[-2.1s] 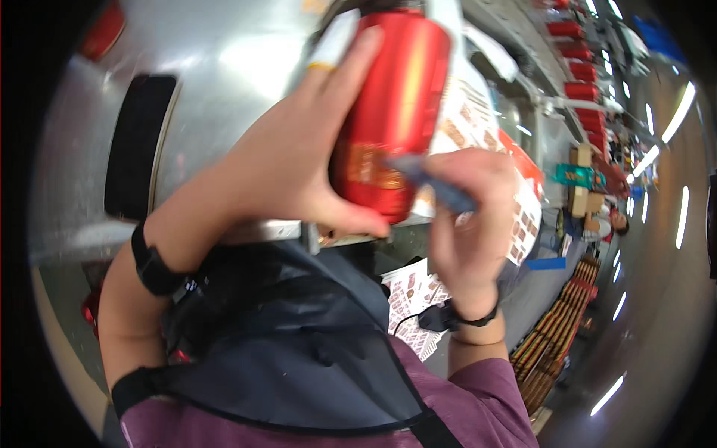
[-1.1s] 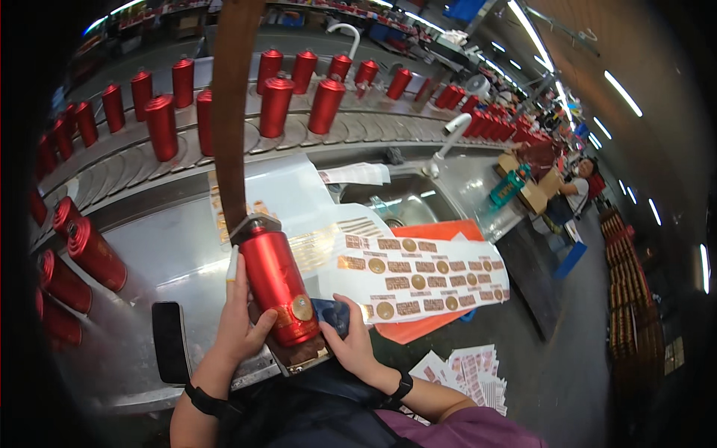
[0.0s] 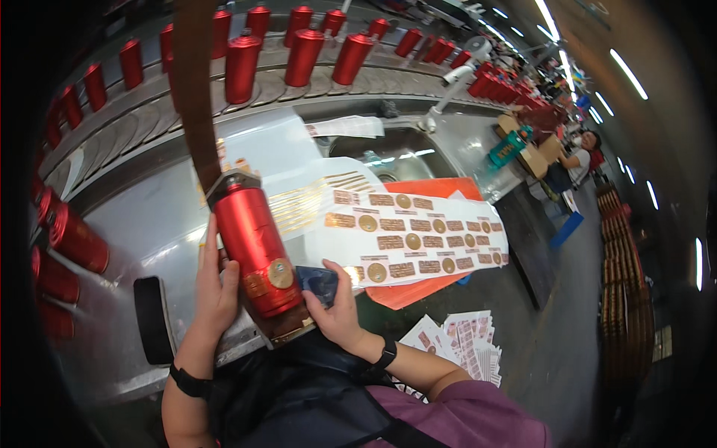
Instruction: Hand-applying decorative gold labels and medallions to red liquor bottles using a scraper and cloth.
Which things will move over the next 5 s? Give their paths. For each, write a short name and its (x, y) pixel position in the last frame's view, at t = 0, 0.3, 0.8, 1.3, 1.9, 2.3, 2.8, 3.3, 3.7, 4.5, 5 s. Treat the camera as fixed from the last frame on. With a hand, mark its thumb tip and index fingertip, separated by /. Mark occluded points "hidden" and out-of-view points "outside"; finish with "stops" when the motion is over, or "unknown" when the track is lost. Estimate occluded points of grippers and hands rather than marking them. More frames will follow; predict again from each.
red liquor bottle: (255, 246) (255, 248) (261, 244) (269, 248) (269, 248) (269, 248) (269, 248) (247, 251) (249, 255) (249, 254) (244, 263)
blue scraper: (316, 284) (310, 282) (307, 284) (312, 275) (313, 281) (313, 282) (320, 283) (334, 281) (305, 304) (303, 288) (301, 250)
left hand: (235, 259)/(211, 216) (225, 259)/(207, 218) (288, 310)/(278, 269) (353, 373)/(365, 310) outside/(428, 386) (375, 431)/(429, 377) (312, 325)/(325, 271) (238, 255)/(204, 209) (264, 228)/(220, 201) (252, 232)/(221, 192) (243, 260)/(208, 199)
right hand: (305, 295)/(326, 261) (300, 294)/(322, 260) (297, 293)/(320, 259) (301, 296)/(322, 261) (302, 292)/(324, 258) (302, 291)/(325, 258) (302, 294)/(322, 259) (336, 288)/(333, 273) (327, 305)/(300, 295) (317, 287)/(294, 278) (310, 259)/(290, 248)

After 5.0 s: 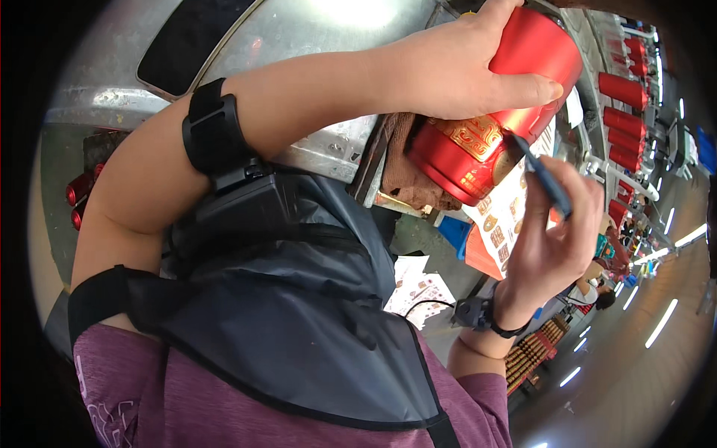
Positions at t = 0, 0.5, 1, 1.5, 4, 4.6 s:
blue scraper: (542, 176) (556, 190) (536, 219) (484, 223) (536, 187) (496, 206)
left hand: (553, 136)/(553, 14) (569, 115)/(524, 2) (552, 105)/(499, 10) (557, 88)/(530, 13) (545, 58)/(531, 58) (534, 47)/(519, 62)
right hand: (527, 185)/(545, 166) (537, 189)/(561, 176) (526, 221)/(554, 211) (477, 229)/(491, 210) (523, 189)/(542, 170) (489, 205)/(504, 190)

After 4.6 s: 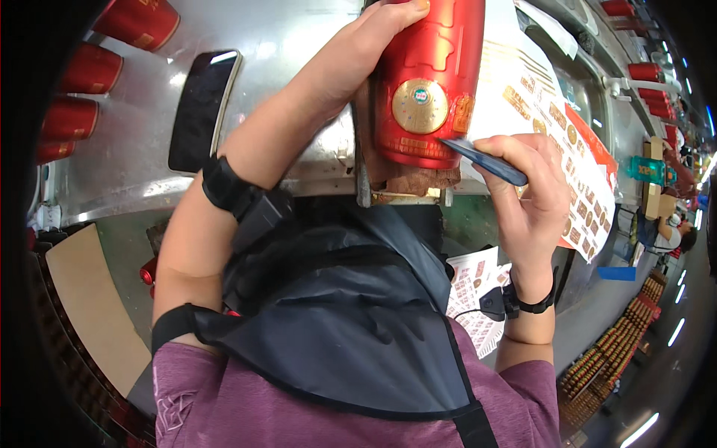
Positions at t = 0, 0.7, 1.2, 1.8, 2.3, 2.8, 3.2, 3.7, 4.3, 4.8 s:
blue scraper: (486, 162) (483, 197) (463, 216) (471, 174) (473, 163) (466, 156) (490, 135) (487, 161) (532, 138) (477, 166)
left hand: (423, 1)/(444, 21) (453, 22)/outside (413, 20)/outside (448, 37)/outside (444, 32)/outside (447, 30)/outside (445, 20)/(445, 1) (423, 23)/(434, 21) (450, 13)/(468, 3) (455, 30)/outside
right hand: (484, 165)/(481, 143) (483, 205)/(477, 178) (467, 224)/(453, 191) (489, 198)/(469, 153) (481, 167)/(473, 140) (479, 164)/(473, 134) (485, 150)/(490, 111) (474, 165)/(481, 137) (513, 152)/(535, 130) (475, 163)/(470, 130)

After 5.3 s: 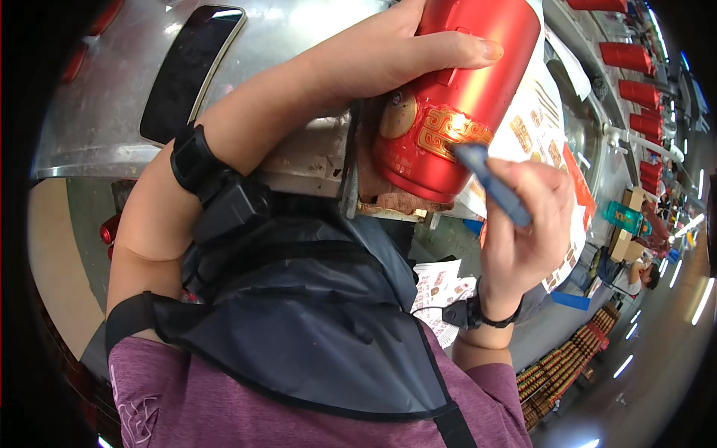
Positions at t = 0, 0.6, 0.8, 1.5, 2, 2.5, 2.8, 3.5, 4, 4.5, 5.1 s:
red liquor bottle: (457, 95) (454, 94) (452, 91) (436, 80) (453, 79) (468, 88) stops
blue scraper: (492, 183) (490, 189) (502, 177) (458, 163) (491, 182) (489, 202) (491, 169) (504, 245) (480, 213) (506, 189) (512, 158)
left hand: (506, 57)/(506, 24) (504, 59)/(496, 36) (491, 52)/(493, 25) (449, 45)/(443, 13) (398, 151)/outside (413, 185)/(476, 39) (414, 184)/(475, 39) (424, 186)/(462, 60) (426, 190)/(422, 31) (415, 185)/(431, 31) (402, 193)/(441, 49)
right hand: (481, 185)/(495, 158) (478, 187)/(494, 165) (484, 176)/(502, 151) (469, 184)/(478, 153) (477, 195)/(499, 168) (493, 215)/(502, 189) (500, 188)/(505, 148) (470, 236)/(508, 224) (480, 224)/(492, 197) (496, 193)/(499, 158) (506, 183)/(512, 127)

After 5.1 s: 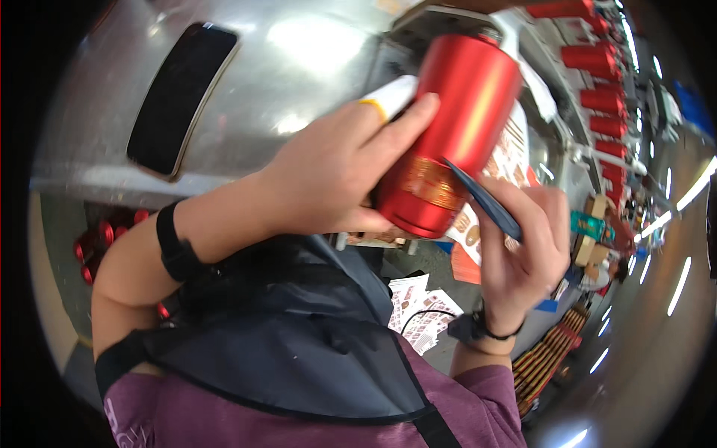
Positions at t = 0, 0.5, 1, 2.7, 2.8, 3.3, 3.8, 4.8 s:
red liquor bottle: (450, 134) (440, 133) (443, 136) (411, 131) (420, 132) (418, 133) (423, 133) (431, 140)
blue scraper: (484, 199) (534, 174) (512, 67) (545, 129) (567, 91) (547, 170) (553, 82) (496, 71)
left hand: (385, 225)/(430, 102) (375, 207)/(403, 90) (397, 230)/(402, 98) (381, 231)/(417, 103) (388, 230)/(429, 98) (384, 228)/(420, 109) (373, 221)/(415, 98) (375, 231)/(397, 95)
right hand: (477, 218)/(486, 176) (537, 175)/(549, 131) (495, 26)/(494, 50) (546, 113)/(539, 122) (558, 59)/(542, 63) (544, 148)/(541, 156) (542, 48)/(527, 54) (475, 45)/(495, 59)

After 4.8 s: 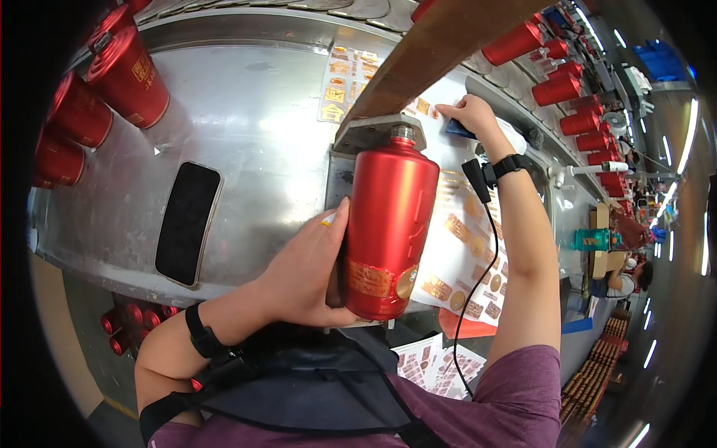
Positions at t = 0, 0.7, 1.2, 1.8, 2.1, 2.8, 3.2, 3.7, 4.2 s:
blue scraper: (459, 128) (481, 140) (501, 139) (537, 259) (475, 227) (464, 217) stops
gold character label: (425, 108) (455, 122) (482, 130) (462, 286) (382, 265) (395, 222) stops
left hand: (359, 312)/(349, 201) (358, 304)/(361, 198) (362, 312)/(356, 194) (403, 215)/(403, 163) (424, 222)/(357, 145) (402, 239)/(366, 132) (403, 239)/(366, 132) (396, 242)/(364, 135) (400, 236)/(368, 132)
right hand: (433, 110)/(457, 115) (464, 124)/(483, 136) (496, 115)/(499, 120) (489, 267)/(480, 256) (434, 195)/(424, 185) (423, 185)/(417, 172) (423, 185)/(417, 172) (420, 188)/(415, 171) (420, 188)/(409, 158)

